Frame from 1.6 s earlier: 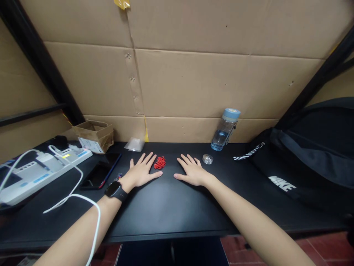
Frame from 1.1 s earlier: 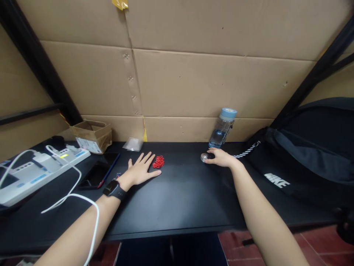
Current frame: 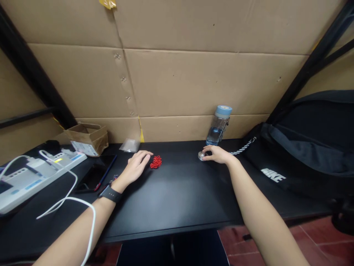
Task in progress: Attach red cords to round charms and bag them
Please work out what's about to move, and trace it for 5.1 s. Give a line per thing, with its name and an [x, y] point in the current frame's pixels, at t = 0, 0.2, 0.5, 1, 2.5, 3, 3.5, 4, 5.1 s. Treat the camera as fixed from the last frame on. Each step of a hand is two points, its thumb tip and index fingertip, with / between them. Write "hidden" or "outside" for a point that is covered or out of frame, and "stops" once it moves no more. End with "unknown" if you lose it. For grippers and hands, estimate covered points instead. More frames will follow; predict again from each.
round silver charm: [201, 155] [202, 155] [202, 155] [203, 155] [175, 155] [173, 156] stops
short red cord: hidden hidden hidden [159, 158] [171, 156] [173, 160] [173, 159] hidden [171, 160]
left hand: [149, 155]/[153, 155] [151, 152]/[154, 154] [159, 153]/[158, 154] [160, 156]/[159, 157] [170, 156]/[171, 156] [171, 157]/[172, 158] stops
right hand: [202, 159]/[202, 155] [203, 159]/[202, 155] [204, 159]/[202, 155] [205, 160]/[203, 154] [176, 164]/[174, 152] [175, 166]/[172, 153] stops

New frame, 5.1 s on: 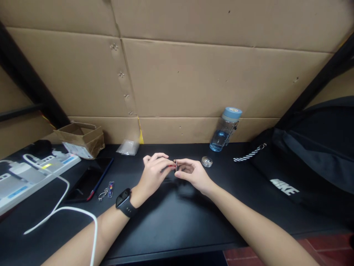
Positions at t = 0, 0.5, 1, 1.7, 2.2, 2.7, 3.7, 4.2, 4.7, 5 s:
round silver charm: [175, 166] [176, 167] [174, 166] [174, 170] [174, 172] [183, 165] [186, 157] stops
round silver charm: [207, 162] [207, 162] [207, 162] [207, 162] [207, 162] [207, 161] [206, 160] [206, 162] [190, 158] [182, 161]
short red cord: [172, 167] [175, 167] [175, 167] [179, 168] [179, 170] [187, 164] [187, 154] stops
short red cord: hidden hidden hidden hidden hidden hidden hidden [162, 157] [170, 165] [173, 165]
left hand: [172, 165]/[175, 167] [173, 166]/[174, 168] [172, 165]/[173, 167] [177, 174]/[178, 168] [177, 174]/[180, 169] [157, 158]/[158, 160] [156, 161]/[157, 161] [159, 157]/[161, 158] [170, 166]/[169, 168] [173, 167]/[173, 160]
right hand: [175, 176]/[174, 162] [174, 176]/[174, 164] [179, 169]/[177, 167] [181, 169]/[179, 170] [184, 167]/[181, 168] [188, 161]/[188, 163] [208, 165]/[203, 153] [208, 165]/[203, 158] [191, 165]/[188, 149] [184, 172]/[182, 155]

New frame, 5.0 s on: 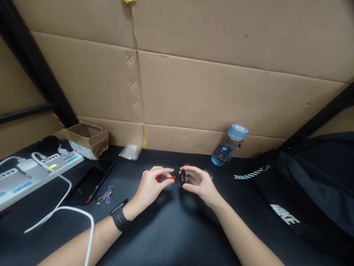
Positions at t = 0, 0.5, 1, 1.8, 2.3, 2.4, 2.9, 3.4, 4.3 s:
round silver charm: [183, 177] [177, 183] [175, 180] [174, 182] [176, 182] [176, 183] [176, 186] [177, 184] [191, 178]
short red cord: [173, 177] [175, 181] [175, 181] [176, 182] [176, 182] [176, 182] [177, 182] [178, 184] [194, 177]
left hand: [173, 180]/[174, 173] [175, 183]/[174, 182] [173, 181]/[174, 185] [172, 181]/[173, 185] [173, 182]/[173, 185] [173, 182]/[173, 186] [174, 183]/[175, 183] [177, 192]/[178, 177] [160, 173]/[162, 170]
right hand: [184, 188]/[183, 169] [176, 193]/[176, 174] [175, 191]/[177, 174] [173, 194]/[177, 183] [178, 183]/[176, 186] [178, 184]/[175, 188] [179, 184]/[178, 189] [181, 183]/[181, 189] [194, 177]/[197, 182]

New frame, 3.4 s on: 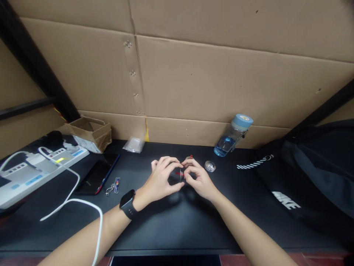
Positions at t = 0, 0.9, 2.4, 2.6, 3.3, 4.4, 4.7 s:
round silver charm: [181, 175] [194, 169] stops
short red cord: [183, 174] [197, 168] stops
small clear plastic bag: [134, 145] [134, 145] [123, 136] [123, 131] [191, 190] [185, 187] [185, 187]
left hand: [182, 182]/[182, 168] [165, 165]/[166, 162] [118, 137]/[118, 134] [123, 137]/[124, 135] [190, 200]/[190, 204] [190, 159]/[189, 160] [188, 158]/[186, 159]
right hand: [185, 174]/[185, 179] [198, 168]/[200, 173] [198, 166]/[197, 164] [199, 165]/[198, 163] [204, 164]/[201, 162] [197, 168]/[197, 168] [196, 167]/[196, 168]

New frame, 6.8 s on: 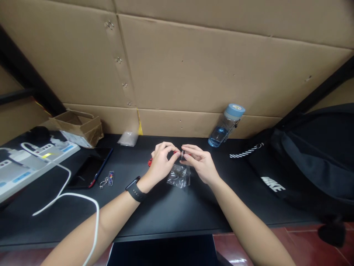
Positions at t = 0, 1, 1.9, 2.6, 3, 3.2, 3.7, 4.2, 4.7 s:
round silver charm: [181, 155] [192, 168] [185, 169] [181, 167] [179, 163] [179, 163] [175, 160] stops
round silver charm: [183, 155] [193, 167] [186, 169] [182, 166] [179, 163] [179, 162] [176, 159] stops
short red cord: [185, 155] [195, 165] [187, 167] [183, 166] [179, 163] [179, 162] [176, 159] stops
small clear plastic bag: [179, 176] [180, 171] [177, 166] [176, 164] [174, 163] [176, 164] [178, 166] [181, 166] [175, 167]
left hand: [179, 153]/[179, 154] [183, 192]/[190, 179] [181, 189]/[188, 178] [181, 189]/[187, 176] [181, 190]/[187, 176] [180, 190]/[187, 177] [179, 191]/[188, 180] [175, 178]/[179, 164] [169, 167]/[172, 166]
right hand: [186, 156]/[182, 148] [195, 172]/[190, 169] [191, 172]/[184, 168] [186, 170]/[187, 167] [181, 165]/[186, 161] [182, 166]/[185, 161] [181, 164]/[183, 158] [190, 164]/[184, 161] [184, 168]/[184, 167]

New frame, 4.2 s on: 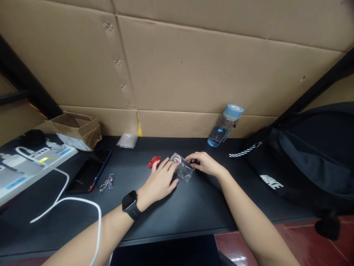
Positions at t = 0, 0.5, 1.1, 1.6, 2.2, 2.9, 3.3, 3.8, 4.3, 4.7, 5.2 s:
round silver charm: [176, 159] [176, 160] [176, 160] [177, 165] [176, 165] [177, 163] [163, 145] [155, 141] [151, 141] stops
round silver charm: [176, 159] [177, 160] [176, 160] [177, 165] [176, 165] [177, 163] [163, 145] [155, 141] [151, 141] stops
short red cord: [176, 159] [177, 160] [177, 160] [177, 163] [177, 166] [169, 151] [165, 143] [160, 142] [155, 140] [151, 139] [151, 139]
small clear plastic bag: [182, 167] [176, 168] [175, 164] [176, 164] [175, 167] [177, 163] [161, 145] [152, 142] [149, 140] stops
left hand: [176, 179]/[180, 165] [170, 168]/[173, 167] [168, 167]/[171, 169] [172, 165]/[169, 172] [169, 167]/[170, 162] [174, 168]/[174, 168] [158, 149]/[156, 152] [154, 153]/[157, 147] [153, 149]/[155, 144] [129, 140]/[127, 134] [124, 143]/[122, 133]
right hand: [191, 164]/[184, 162] [184, 169]/[184, 168] [184, 168]/[183, 168] [184, 166]/[185, 167] [182, 165]/[181, 160] [182, 166]/[181, 160] [167, 149]/[169, 139] [158, 145]/[159, 139] [156, 143]/[153, 140] [182, 152]/[178, 146] [203, 149]/[201, 144]

